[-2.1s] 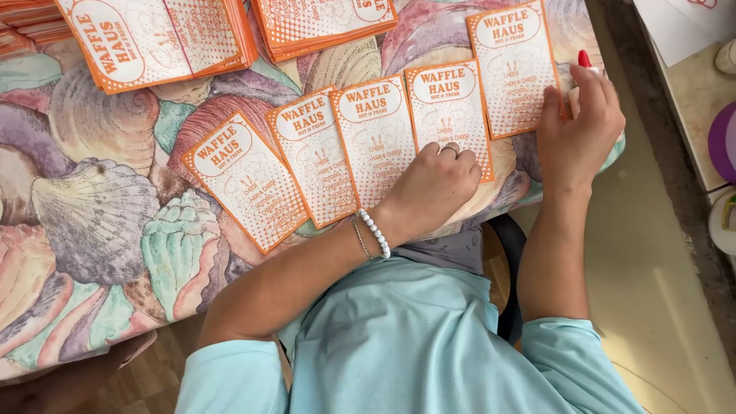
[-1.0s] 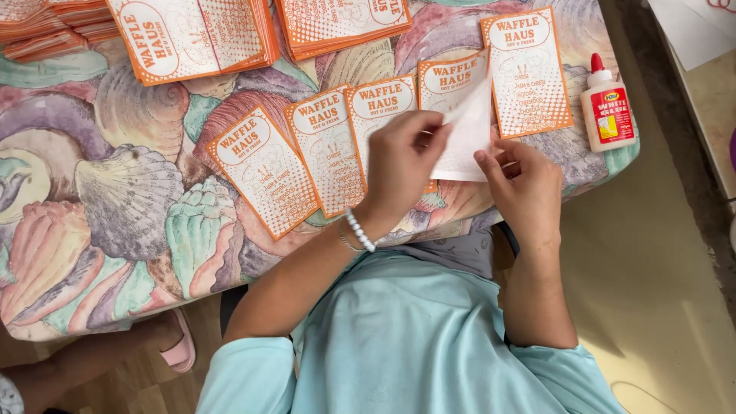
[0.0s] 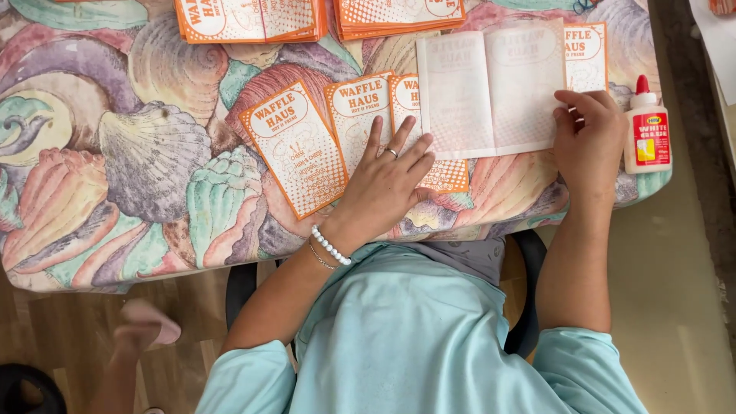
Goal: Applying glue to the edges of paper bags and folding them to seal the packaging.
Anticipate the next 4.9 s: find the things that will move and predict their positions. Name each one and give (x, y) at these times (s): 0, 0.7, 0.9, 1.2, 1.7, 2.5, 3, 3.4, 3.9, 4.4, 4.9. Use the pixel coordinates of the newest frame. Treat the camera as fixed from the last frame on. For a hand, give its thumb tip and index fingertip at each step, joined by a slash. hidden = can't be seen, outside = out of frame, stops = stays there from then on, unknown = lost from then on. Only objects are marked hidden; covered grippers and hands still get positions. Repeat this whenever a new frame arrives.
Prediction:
orange and white Waffle Haus paper bag: (491, 90) (485, 105) stops
white glue bottle with red tip: (647, 136) (649, 124) (693, 130) hidden hidden (471, 153) (471, 155) (464, 154) (467, 158) (470, 157) (498, 154)
left hand: (437, 195)/(431, 159) (427, 214)/(425, 175) (427, 211)/(425, 175) (430, 210)/(429, 172) (426, 208)/(425, 175) (423, 206)/(425, 179) (421, 207)/(421, 179) stops
right hand: (565, 109)/(557, 95) (637, 148)/(664, 121) (671, 133)/(705, 127) unknown

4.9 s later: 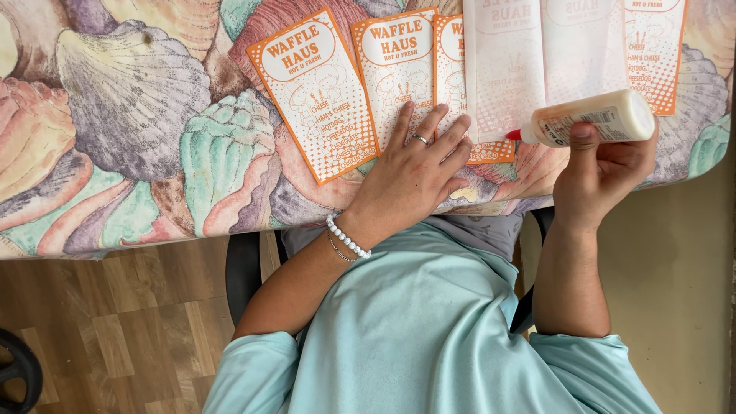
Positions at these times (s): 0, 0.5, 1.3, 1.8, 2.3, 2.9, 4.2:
white glue bottle with red tip: (590, 120) (624, 120) (699, 118) (716, 127) (562, 112) (546, 75) outside
left hand: (467, 178)/(466, 146) (467, 180)/(467, 145) (465, 181)/(465, 145) (465, 181)/(465, 145) (466, 178)/(466, 143) (459, 165)/(458, 142) (452, 164)/(456, 143)
right hand: (585, 123)/(610, 114) (620, 123)/(643, 118) (716, 114)/(704, 132) outside (557, 118)/(579, 106) (541, 80)/(566, 65) outside

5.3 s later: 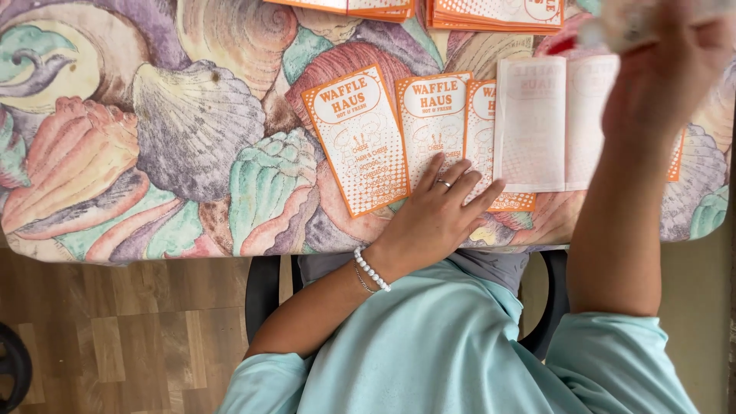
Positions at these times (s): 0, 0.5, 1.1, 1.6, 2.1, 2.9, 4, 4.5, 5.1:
orange and white Waffle Haus paper bag: (565, 124) (582, 125) (528, 182) (521, 201) (552, 213) (572, 218) (556, 214) (548, 216) (554, 217)
white glue bottle with red tip: (633, 21) outside outside outside stops
left hand: (484, 217)/(496, 181) (574, 120)/(650, 41) (545, 118)/(582, 95) (548, 166)/(560, 143) (569, 176)/(583, 187) (552, 217)/(542, 214) (585, 206)/(579, 197) (572, 210)/(569, 201) (561, 207)/(554, 195)
right hand: outside/(664, 18) outside (733, 219)/(734, 232) outside outside (627, 242)/(689, 176) (626, 215)/outside (616, 213)/outside (617, 209)/outside

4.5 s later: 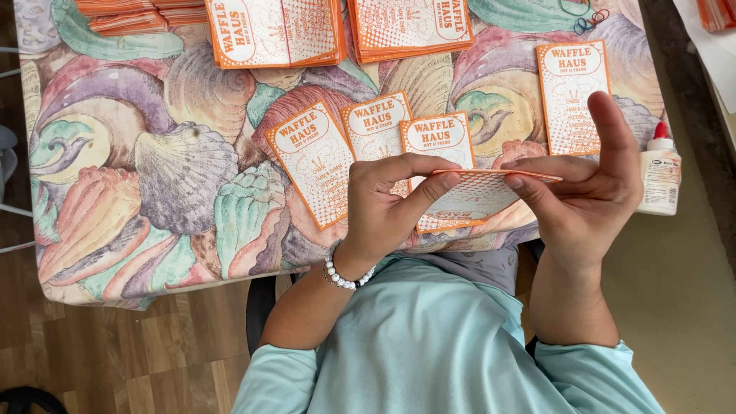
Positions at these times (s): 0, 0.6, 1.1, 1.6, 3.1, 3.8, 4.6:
orange and white Waffle Haus paper bag: (477, 195) (480, 196) (453, 176) (461, 179) (489, 149) (475, 172) (453, 175)
left hand: (453, 175)/(453, 169) (444, 174)/(441, 167) (421, 170)/(428, 162) (421, 165)/(423, 161) (415, 141)/(404, 127) (393, 154)/(396, 151) (390, 167)/(395, 162)
right hand: (510, 176)/(601, 105) (510, 173)/(599, 102) (463, 169)/(481, 139) (507, 140)/(515, 153) (544, 124)/(595, 87) (561, 142)/(626, 100) (514, 146)/(569, 84)

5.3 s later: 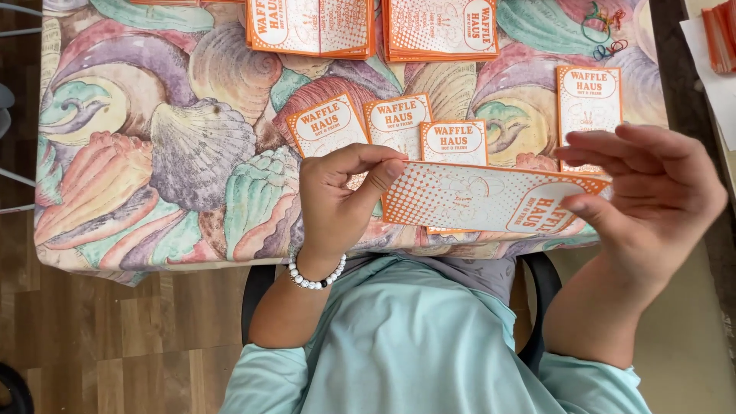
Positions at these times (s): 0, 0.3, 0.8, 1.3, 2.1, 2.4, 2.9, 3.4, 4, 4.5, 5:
orange and white Waffle Haus paper bag: (485, 199) (479, 194) (478, 198) (465, 188) (424, 173) (431, 182) (443, 192) (416, 179) (425, 185) (493, 282) (606, 116)
left hand: (399, 161)/(401, 160) (397, 164)/(399, 163) (392, 169)/(391, 168) (395, 161)/(397, 161) (344, 145)/(347, 148) (354, 155)/(355, 156) (350, 163)/(349, 162) (323, 155)/(320, 156) (349, 155)/(349, 157) (417, 189)/(418, 181) (470, 239)/(469, 194)
right hand: (564, 198)/(624, 137) (551, 174)/(620, 129) (575, 172)/(655, 112) (627, 143)/(667, 129) (560, 141)/(571, 85) (500, 143)/(566, 82) (573, 153)/(622, 119) (553, 149)/(590, 90) (541, 139)/(522, 150) (511, 239)/(536, 161) (613, 116)/(657, 67)

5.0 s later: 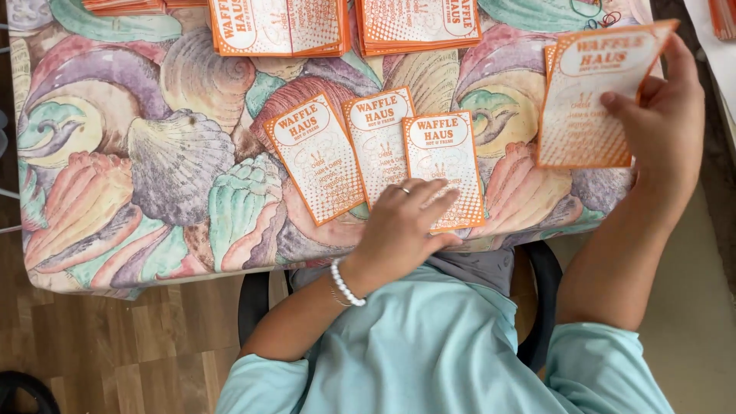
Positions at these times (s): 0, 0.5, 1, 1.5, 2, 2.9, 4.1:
white glue bottle with red tip: (659, 190) (659, 190) (659, 190) (659, 190) (659, 190) (663, 174) (579, 163)
orange and white Waffle Haus paper bag: (444, 168) (456, 147) (470, 117) (461, 118) (478, 117) (469, 124) (469, 124)
left hand: (460, 237)/(455, 191) (453, 203)/(455, 204) (467, 171)/(469, 170) (463, 152)/(461, 151) (442, 204)/(421, 170) (404, 224)/(410, 189) (413, 222)/(413, 192)
right hand: (606, 97)/(651, 41) (556, 123)/(605, 78) (508, 166)/(543, 124) (496, 165)/(504, 144) (534, 165)/(534, 151) (644, 197)/(664, 160) (577, 172)/(637, 144)

